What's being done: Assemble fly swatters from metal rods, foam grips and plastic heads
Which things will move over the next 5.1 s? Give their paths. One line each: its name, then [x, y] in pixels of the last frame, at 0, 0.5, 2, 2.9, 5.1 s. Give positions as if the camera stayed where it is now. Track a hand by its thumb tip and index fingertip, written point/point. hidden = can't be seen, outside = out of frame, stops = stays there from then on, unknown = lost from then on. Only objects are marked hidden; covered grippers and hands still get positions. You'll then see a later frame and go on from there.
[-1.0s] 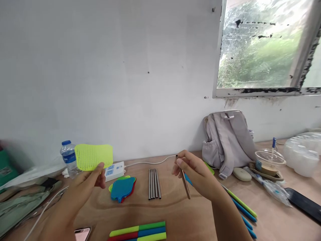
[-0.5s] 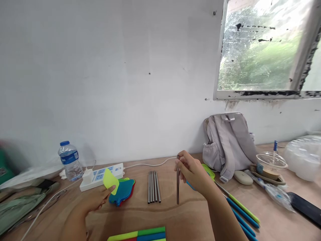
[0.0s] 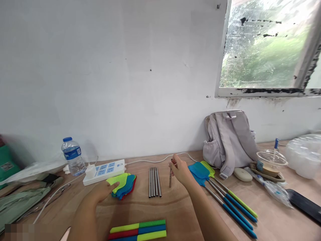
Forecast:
metal rod: [171, 174] [171, 175] [160, 182] [160, 180] [165, 191]
left hand: [120, 180]/[110, 190] [160, 195]/[163, 183] [156, 204]/[157, 183] [154, 205]/[158, 186] outside/[145, 224]
right hand: [171, 163]/[172, 165] [172, 166]/[170, 169] [161, 184]/[160, 179] [158, 202]/[157, 189] [183, 232]/[174, 220]

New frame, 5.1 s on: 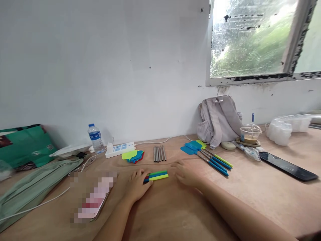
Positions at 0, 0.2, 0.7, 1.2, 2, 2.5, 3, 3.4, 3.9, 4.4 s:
blue plastic swatter head: [194, 145] [194, 145] [194, 145] [190, 131] [210, 146] [207, 146] [204, 146] [204, 144] [215, 164] [201, 151]
blue foam grip: [221, 163] hidden hidden hidden [186, 174] [188, 174] [186, 179] [186, 180] [175, 172] [180, 184]
metal rod: [206, 154] [206, 154] [206, 154] [203, 142] [197, 161] [196, 162] [195, 163] [194, 161] [192, 167] [187, 169]
left hand: [151, 181]/[152, 174] [150, 182]/[151, 174] [150, 178]/[150, 171] [143, 170]/[144, 166] [184, 176]/[186, 184] [187, 175]/[185, 185] [184, 174]/[183, 188] [185, 177]/[183, 191] [172, 178]/[177, 171] [183, 182]/[186, 187]
right hand: [177, 174]/[171, 169] [202, 155]/[199, 153] [211, 155]/[211, 155] [203, 146]/[204, 144] [192, 153]/[200, 160] [190, 153]/[199, 159] [189, 151]/[198, 160] [192, 151]/[199, 160] [189, 159]/[194, 169] [180, 162]/[189, 169]

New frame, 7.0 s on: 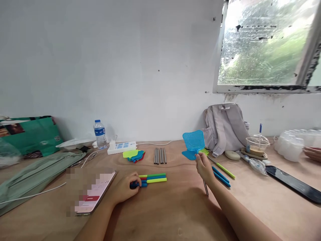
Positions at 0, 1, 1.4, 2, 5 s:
blue plastic swatter head: [194, 141] [153, 189] [162, 194] [152, 209] hidden
metal rod: [204, 178] [185, 173] [197, 169] [195, 175] [200, 170]
left hand: [136, 187]/[140, 189] [156, 189]/[154, 190] [163, 195]/[161, 192] [156, 206]/[158, 203] unknown
right hand: [196, 155]/[196, 157] [173, 180]/[168, 179] [183, 176]/[180, 180] [180, 181]/[175, 188] [204, 149]/[202, 157]

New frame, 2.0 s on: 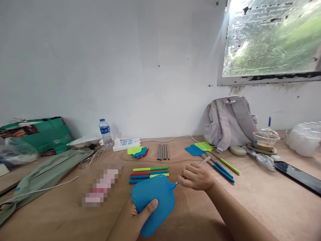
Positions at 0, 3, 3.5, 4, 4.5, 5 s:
blue plastic swatter head: [153, 202] hidden [141, 152] [139, 151] [134, 153] [134, 153]
metal rod: [195, 170] [201, 165] [190, 154] [191, 157] [181, 152] [172, 151]
right hand: [181, 176]/[176, 182] [205, 145]/[204, 153] [188, 159]/[187, 156] [191, 167]/[187, 159] [181, 160]/[178, 156] [171, 152]/[169, 152]

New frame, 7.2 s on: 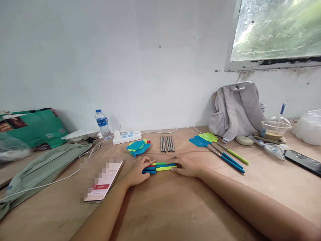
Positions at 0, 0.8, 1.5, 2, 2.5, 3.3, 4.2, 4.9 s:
yellow-green swatter head with metal rod: [208, 137] [208, 137] [208, 137] [208, 137] [208, 137] [208, 137] [208, 137] [177, 142]
left hand: [148, 172]/[158, 161] [154, 174]/[158, 162] [155, 170]/[158, 159] [153, 171]/[155, 160] [155, 172]/[157, 160] [156, 172]/[158, 159] [167, 163]/[169, 159] [169, 157]/[172, 153]
right hand: [172, 170]/[165, 164] [171, 170]/[164, 165] [170, 168]/[164, 164] [171, 164]/[166, 161] [170, 160]/[168, 163] [171, 161]/[171, 160] [224, 147]/[220, 144] unknown

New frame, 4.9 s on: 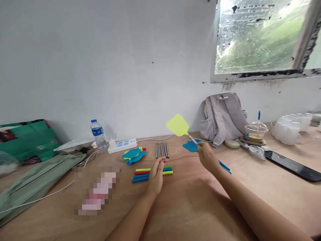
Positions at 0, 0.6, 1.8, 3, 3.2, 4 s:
yellow-green swatter head with metal rod: [172, 149] [133, 158] [137, 150] [136, 149] [134, 147] [112, 153]
yellow-green foam grip: hidden [170, 180] [172, 191] [170, 193] [165, 189] [171, 177]
left hand: [163, 163]/[166, 160] [147, 159]/[152, 170] [148, 155]/[151, 167] [147, 153]/[148, 164] [145, 152]/[146, 164] [122, 155]/[121, 162]

